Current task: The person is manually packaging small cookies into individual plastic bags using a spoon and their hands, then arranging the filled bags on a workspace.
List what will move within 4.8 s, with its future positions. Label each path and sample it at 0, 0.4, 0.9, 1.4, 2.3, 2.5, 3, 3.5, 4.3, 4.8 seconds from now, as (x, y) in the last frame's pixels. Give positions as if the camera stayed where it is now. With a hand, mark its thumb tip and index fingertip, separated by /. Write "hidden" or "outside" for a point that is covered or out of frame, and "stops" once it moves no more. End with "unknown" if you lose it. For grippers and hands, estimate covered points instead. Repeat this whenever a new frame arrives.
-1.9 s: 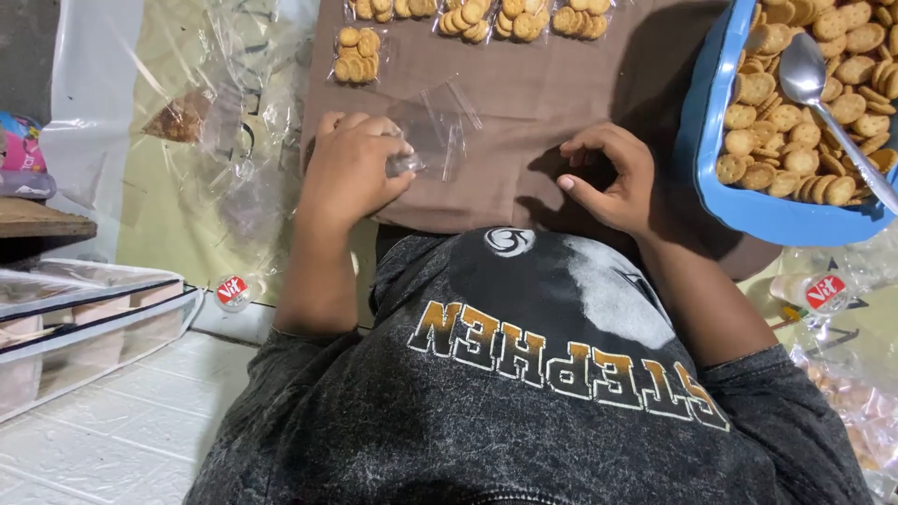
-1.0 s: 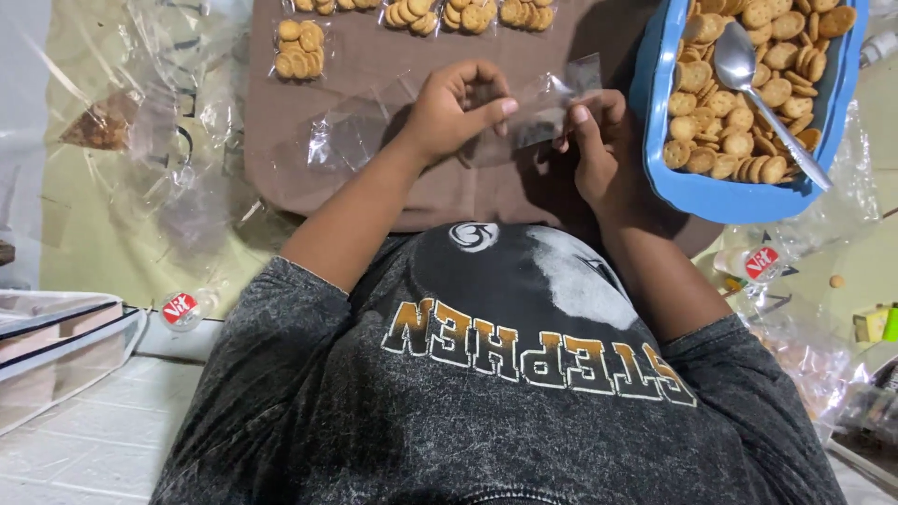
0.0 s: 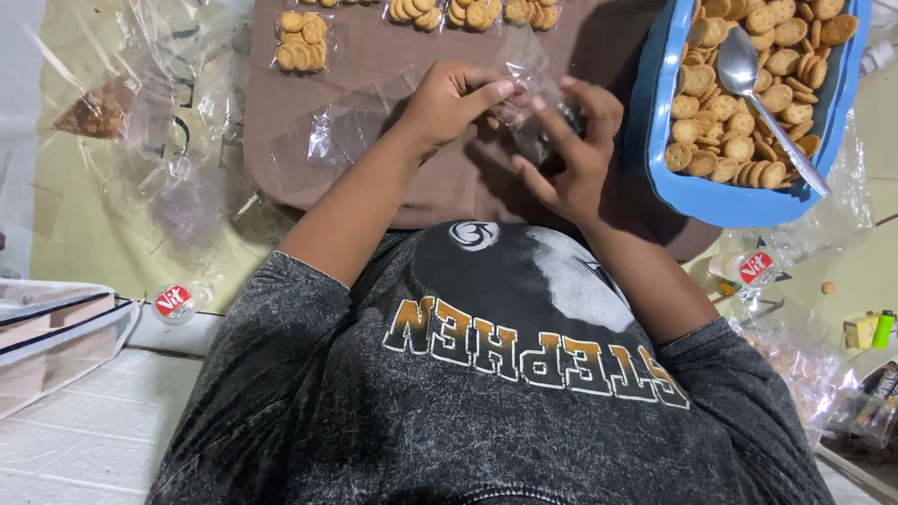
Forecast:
small clear plastic bag: (530, 101) (515, 157) (513, 174) (527, 144) (526, 111) (533, 109) (537, 135) stops
metal spoon: (765, 112) (765, 112) (765, 112) (765, 112) (765, 112) (765, 112) (764, 114) (846, 63) outside (879, 181)
left hand: (513, 88)/(524, 94) (529, 141)/(500, 146) (529, 163)/(507, 142) (529, 132)/(521, 137) (512, 84)/(515, 103) (519, 97)/(521, 108) (522, 119)/(519, 133) stops
right hand: (513, 152)/(535, 100) (542, 138)/(556, 89) (529, 150)/(539, 156) (547, 138)/(556, 143) (530, 207)/(544, 137) (656, 171)/(688, 153) (781, 155)/(807, 152) (881, 85)/outside outside outside

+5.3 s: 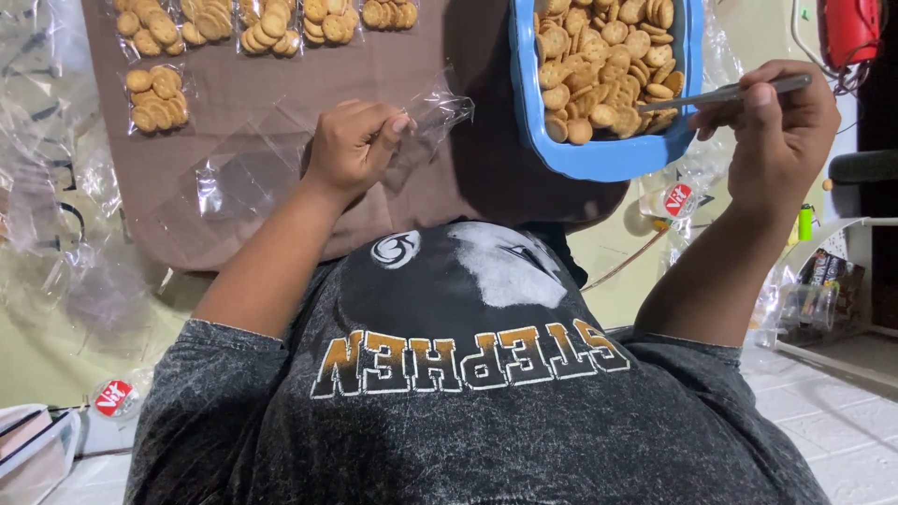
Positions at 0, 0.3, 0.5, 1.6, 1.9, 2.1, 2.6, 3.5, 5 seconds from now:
small clear plastic bag: (424, 133) (426, 136) (437, 137) (500, 133) (513, 139) (523, 136) (537, 124) (574, 111) (449, 109)
metal spoon: (702, 98) (701, 93) (712, 88) (690, 75) (693, 77) (691, 73) (692, 68) (723, 61) (734, 48)
left hand: (402, 121)/(410, 135) (403, 124)/(415, 135) (408, 136)/(420, 148) (467, 115)/(479, 135) (497, 115)/(505, 133) (514, 103)/(511, 123) (538, 78)/(533, 110) (581, 63)/(571, 91) (439, 65)/(460, 68)
right hand: (759, 82)/(744, 83) (759, 78)/(749, 77) (778, 73)/(766, 76) (765, 53)/(751, 56) (766, 57)/(753, 58) (765, 55)/(755, 54) (764, 51)/(755, 50) (811, 38)/(791, 31) (802, 49)/(792, 29)

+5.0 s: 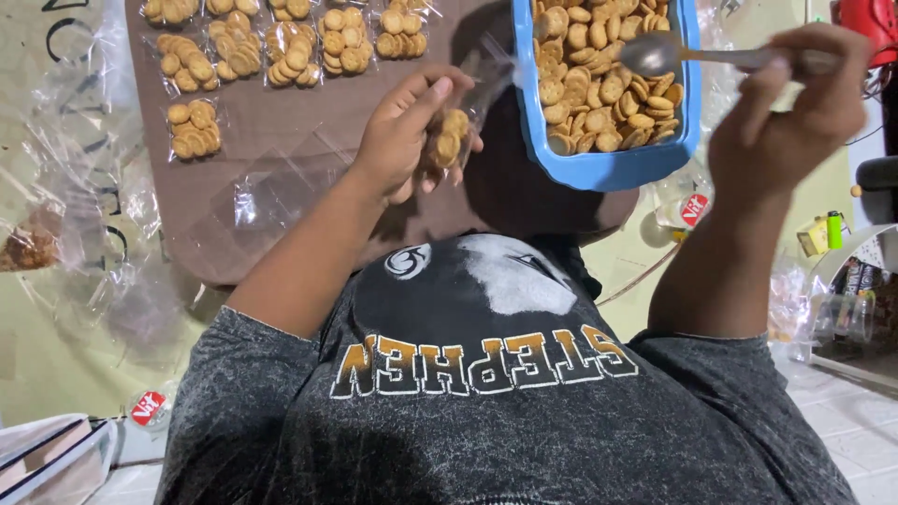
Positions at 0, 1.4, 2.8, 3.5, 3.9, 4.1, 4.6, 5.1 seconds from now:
small clear plastic bag: (456, 126) (532, 130) (523, 126) (532, 126) (518, 115) (517, 118) (503, 112) (440, 163)
metal spoon: (723, 58) (682, 50) (708, 55) (632, 57) (672, 55) (646, 69) (679, 77) (634, 91)
left hand: (445, 86)/(465, 88) (536, 91)/(550, 85) (519, 100)/(528, 84) (537, 116)/(543, 82) (515, 147)/(529, 84) (517, 149)/(524, 85) (508, 137)/(518, 88) (441, 203)/(442, 146)
right hand: (792, 55)/(780, 36) (780, 4)/(762, 18) (783, 34)/(771, 30) (705, 18)/(686, 21) (762, 47)/(736, 35) (737, 72)/(720, 42) (743, 66)/(730, 62) (553, 195)/(547, 177)

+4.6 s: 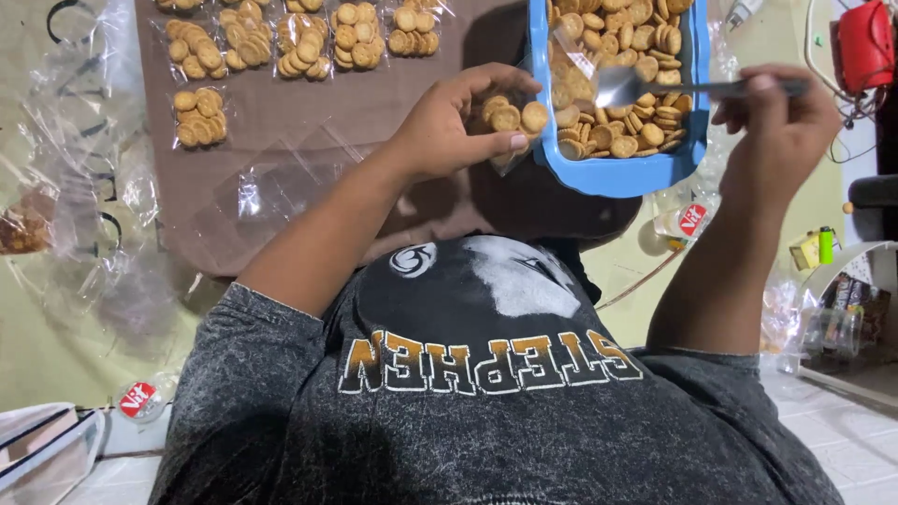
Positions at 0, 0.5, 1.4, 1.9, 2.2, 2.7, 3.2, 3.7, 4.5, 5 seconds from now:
small clear plastic bag: (518, 115) (453, 162) (402, 165) (413, 173) (409, 174) (403, 185) (407, 181) (396, 172) (372, 166) (248, 121)
metal spoon: (690, 88) (638, 102) stops
left hand: (522, 141)/(534, 92) (452, 203)/(456, 146) (419, 183)/(412, 147) (399, 165)/(407, 153) (398, 158)/(397, 156) (392, 155)/(396, 156) (397, 157)/(403, 150) (364, 144)/(388, 133) (359, 168)/(352, 135) (234, 97)/(232, 96)
right hand: (753, 81)/(741, 76) (566, 199)/(560, 182) (419, 142)/(421, 153) (429, 145)/(420, 141) (425, 152)/(420, 135) (427, 149)/(415, 138) (444, 155)/(410, 160) (399, 179)/(400, 157) (413, 192)/(416, 165) (406, 178)/(407, 165)

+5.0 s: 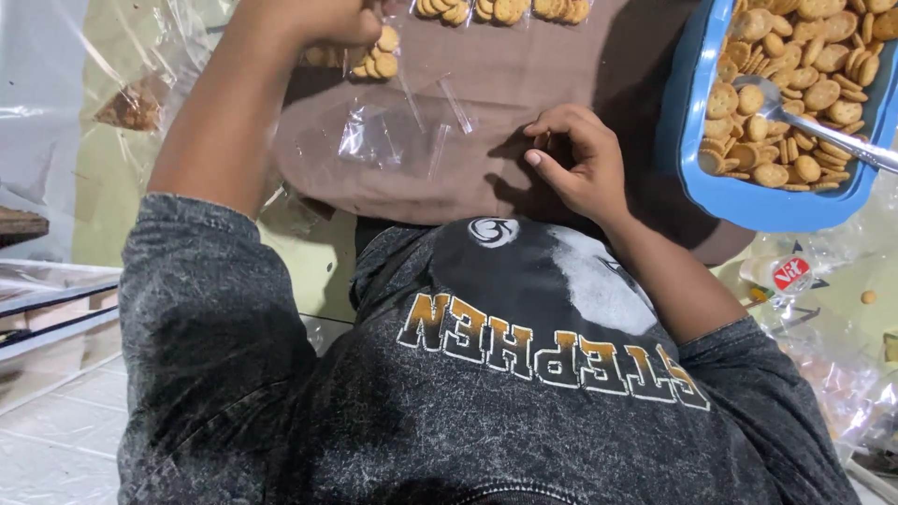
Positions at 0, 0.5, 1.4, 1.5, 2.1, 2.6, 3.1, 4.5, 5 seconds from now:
small clear plastic bag: hidden hidden (408, 137) (408, 137) (451, 139) (554, 115) (535, 149) (532, 141) (552, 110)
right hand: (525, 149)/(528, 136) (529, 148)/(530, 138) (526, 145)/(529, 136) (526, 146)/(529, 137) (535, 161)/(543, 102) (583, 110)/(583, 114) (564, 120)/(564, 122) (548, 145)/(553, 125) (572, 114)/(576, 122)

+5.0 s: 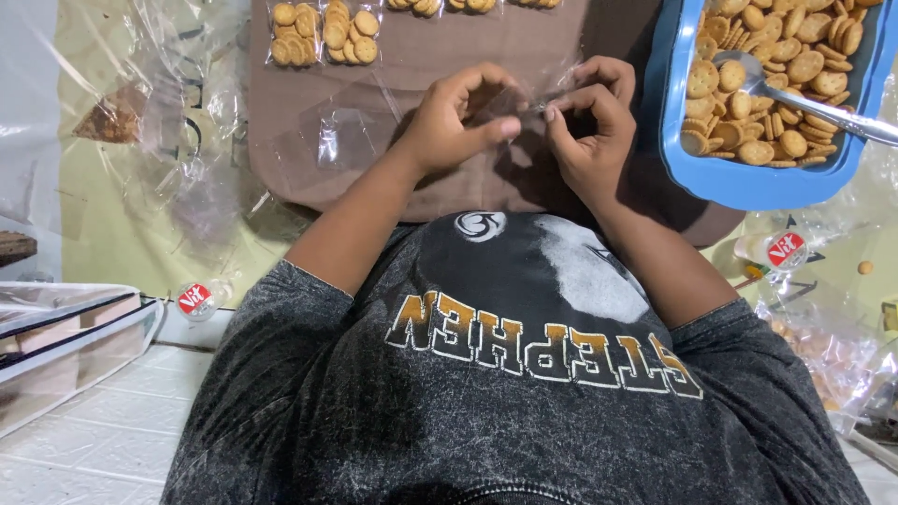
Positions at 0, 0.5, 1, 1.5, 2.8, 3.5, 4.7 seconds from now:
metal spoon: (800, 101) (800, 101) (800, 101) (800, 101) (845, 96) (877, 91) (893, 99)
small clear plastic bag: (530, 98) (525, 98) (522, 89) (521, 89) (595, 102) (596, 100) (597, 77)
left hand: (513, 123)/(517, 97) (499, 79)/(500, 85) (496, 70)/(504, 81) (488, 70)/(499, 85) (566, 74)/(571, 98) (560, 73)/(570, 97) (550, 58)/(571, 75)
right hand: (549, 102)/(554, 110) (555, 106)/(555, 114) (549, 114)/(556, 91) (650, 196)/(662, 161) outside outside outside

